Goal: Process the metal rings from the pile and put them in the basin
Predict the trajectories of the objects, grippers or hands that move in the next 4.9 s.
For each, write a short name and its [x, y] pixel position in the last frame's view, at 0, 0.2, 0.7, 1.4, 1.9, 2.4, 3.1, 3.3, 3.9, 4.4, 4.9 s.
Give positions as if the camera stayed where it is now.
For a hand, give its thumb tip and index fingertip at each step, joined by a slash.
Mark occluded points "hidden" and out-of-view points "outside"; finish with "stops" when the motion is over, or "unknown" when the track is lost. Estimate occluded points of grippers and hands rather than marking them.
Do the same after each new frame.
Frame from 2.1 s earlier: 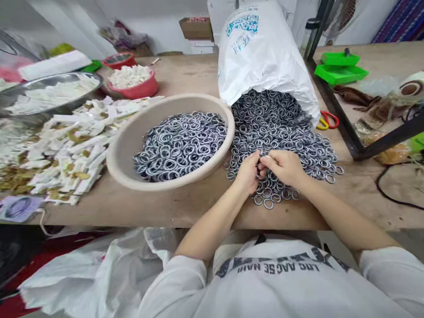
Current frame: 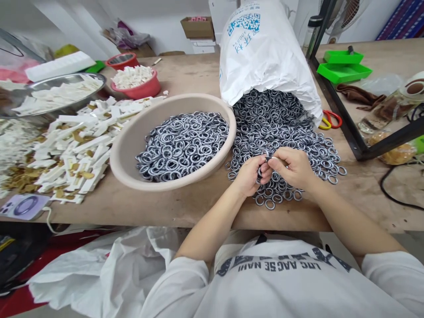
small white trimming blade: [271, 158] [276, 145] [278, 138] [276, 151] [273, 157] [277, 131] [277, 149] [278, 151] [267, 157] [273, 143] [279, 131]
handful of metal rings: [260, 173] [264, 180] [246, 162] [266, 167] [261, 169] [258, 162] [264, 168] [264, 169] [259, 167] [261, 171] [247, 161]
left hand: [267, 157]/[261, 170] [278, 167]/[267, 181] [248, 149]/[252, 151] [271, 154]/[271, 164] [266, 155]/[265, 162] [263, 151]/[268, 151] [270, 152]/[270, 161] [270, 152]/[269, 160] [261, 147]/[263, 160] [264, 147]/[264, 162] [238, 139]/[252, 147]
right hand: [269, 162]/[277, 170] [275, 147]/[283, 160] [275, 140]/[279, 143] [266, 154]/[268, 153] [269, 161]/[274, 165] [269, 134]/[274, 132] [266, 149]/[267, 151] [266, 155]/[265, 151] [267, 158]/[271, 163] [275, 129]/[278, 138] [270, 133]/[272, 139]

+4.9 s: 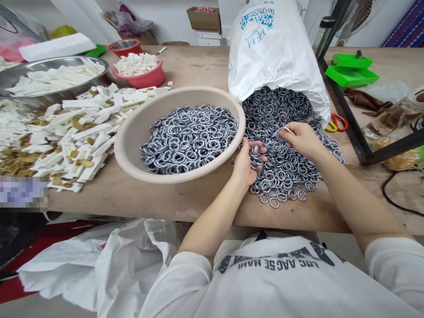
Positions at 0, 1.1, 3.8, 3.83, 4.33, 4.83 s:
small white trimming blade: [288, 130] [287, 151] [336, 193] [336, 194] [307, 183] [314, 165]
handful of metal rings: [256, 158] [270, 166] hidden hidden [273, 239] [279, 209]
left hand: [249, 135]/[261, 144] [277, 148]/[274, 157] [269, 238]/[272, 244] [269, 237]/[271, 243] [262, 239]/[261, 234] unknown
right hand: [279, 132]/[280, 137] [279, 152]/[287, 160] [321, 189]/[318, 192] [320, 190]/[317, 192] [301, 185]/[302, 184] [297, 168]/[301, 164]

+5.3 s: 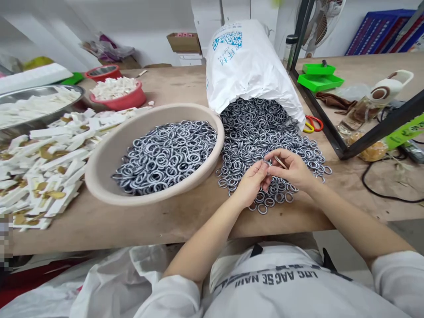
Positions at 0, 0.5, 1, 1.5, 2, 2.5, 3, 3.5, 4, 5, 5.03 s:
small white trimming blade: [280, 162] [271, 169] [278, 154] [265, 150] [268, 155] [264, 160] [265, 141] [266, 147] [271, 155] [267, 149] [267, 149]
handful of metal rings: [265, 178] [260, 176] [255, 167] [242, 163] [257, 168] [253, 168] [247, 162] [251, 164] [256, 167] stops
left hand: [269, 163]/[268, 171] [261, 159]/[261, 171] [257, 156]/[259, 162] [246, 149]/[247, 151] [261, 156]/[260, 166] [256, 154]/[254, 165] [250, 151]/[254, 154] [248, 150]/[248, 153] [256, 154]/[258, 165] [254, 154]/[255, 167] [254, 154]/[255, 167]
right hand: [267, 171]/[267, 162] [266, 173]/[273, 177] [270, 154]/[275, 152] [263, 152]/[267, 152] [257, 159]/[260, 157] [259, 163]/[264, 168] [256, 145]/[262, 145] [257, 151]/[267, 155] [257, 163]/[257, 156] [261, 151]/[268, 161] [264, 147]/[269, 158]

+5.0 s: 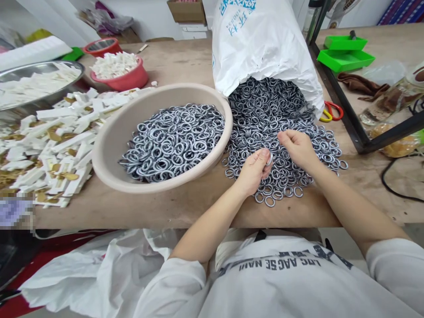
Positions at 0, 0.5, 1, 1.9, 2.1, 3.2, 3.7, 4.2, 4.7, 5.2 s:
small white trimming blade: [279, 140] [277, 138] [278, 140] [282, 146] [279, 144] [267, 127] [273, 145] [271, 150] [272, 145] [274, 139]
handful of metal rings: [267, 164] [250, 154] [246, 151] [264, 162] [266, 166] [250, 158] [254, 158] [258, 157] [262, 159] [269, 165]
left hand: [267, 146]/[265, 160] [252, 138]/[257, 142] [261, 143]/[259, 144] [272, 149]/[270, 157] [274, 150]/[271, 161] [254, 146]/[259, 142] [265, 144]/[263, 153] [260, 142]/[260, 154] [268, 147]/[264, 159] [272, 150]/[268, 162]
right hand: [277, 138]/[281, 150] [269, 141]/[274, 145] [268, 144]/[275, 148] [270, 149]/[272, 144] [271, 144]/[269, 150] [263, 129]/[267, 124] [264, 146]/[271, 155] [268, 154]/[270, 158] [273, 141]/[277, 153] [274, 143]/[281, 154]

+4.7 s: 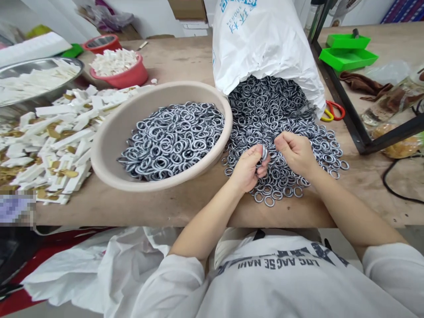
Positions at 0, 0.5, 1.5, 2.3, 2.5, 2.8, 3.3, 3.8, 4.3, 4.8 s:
small white trimming blade: [272, 144] [273, 138] [278, 148] [275, 155] [275, 156] [281, 144] [281, 149] [282, 151] [283, 148] [285, 152]
handful of metal rings: [261, 158] [269, 164] [259, 160] [258, 158] [260, 160] [262, 160] [262, 165] [264, 165] [266, 163] [268, 166]
left hand: [267, 146]/[264, 159] [271, 149]/[267, 161] [262, 143]/[263, 152] [262, 144]/[261, 154] [265, 147]/[264, 157] [268, 148]/[267, 159] [267, 146]/[269, 154] [266, 144]/[272, 155] [266, 147]/[272, 156] [273, 153]/[272, 165]
right hand: [273, 141]/[277, 152] [274, 143]/[281, 153] [263, 153]/[271, 154] [269, 161]/[279, 165] [267, 159]/[278, 165] [272, 148]/[273, 147] [263, 160]/[265, 148] [268, 155]/[266, 149] [271, 153]/[265, 148] [274, 158]/[273, 150]

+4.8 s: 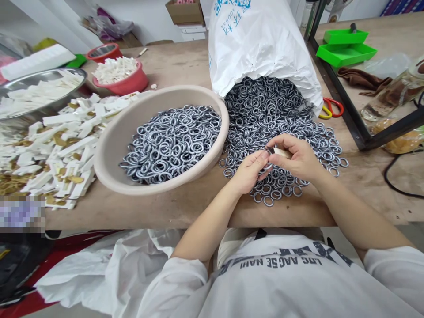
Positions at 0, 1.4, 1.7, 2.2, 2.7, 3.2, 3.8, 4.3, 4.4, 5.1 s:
small white trimming blade: [280, 152] [263, 119] [270, 144] [269, 154] [273, 135] [276, 121] [278, 139] [283, 142] [281, 145] [272, 154]
handful of metal rings: [264, 166] [245, 159] [260, 165] [259, 164] [252, 160] [246, 162] [247, 154] [255, 161] [254, 162] [259, 164]
left hand: [268, 153]/[268, 164] [245, 141]/[252, 146] [262, 145]/[264, 155] [260, 146]/[261, 157] [256, 143]/[257, 153] [245, 139]/[250, 147] [259, 144]/[256, 146] [260, 144]/[259, 154] [259, 143]/[259, 153] [263, 147]/[261, 157]
right hand: [269, 158]/[268, 150] [256, 125]/[263, 129] [259, 146]/[268, 157] [263, 159]/[276, 164] [269, 122]/[275, 129] [267, 124]/[271, 130] [264, 145]/[270, 149] [267, 150]/[276, 150] [267, 152]/[273, 145] [264, 158]/[272, 158]

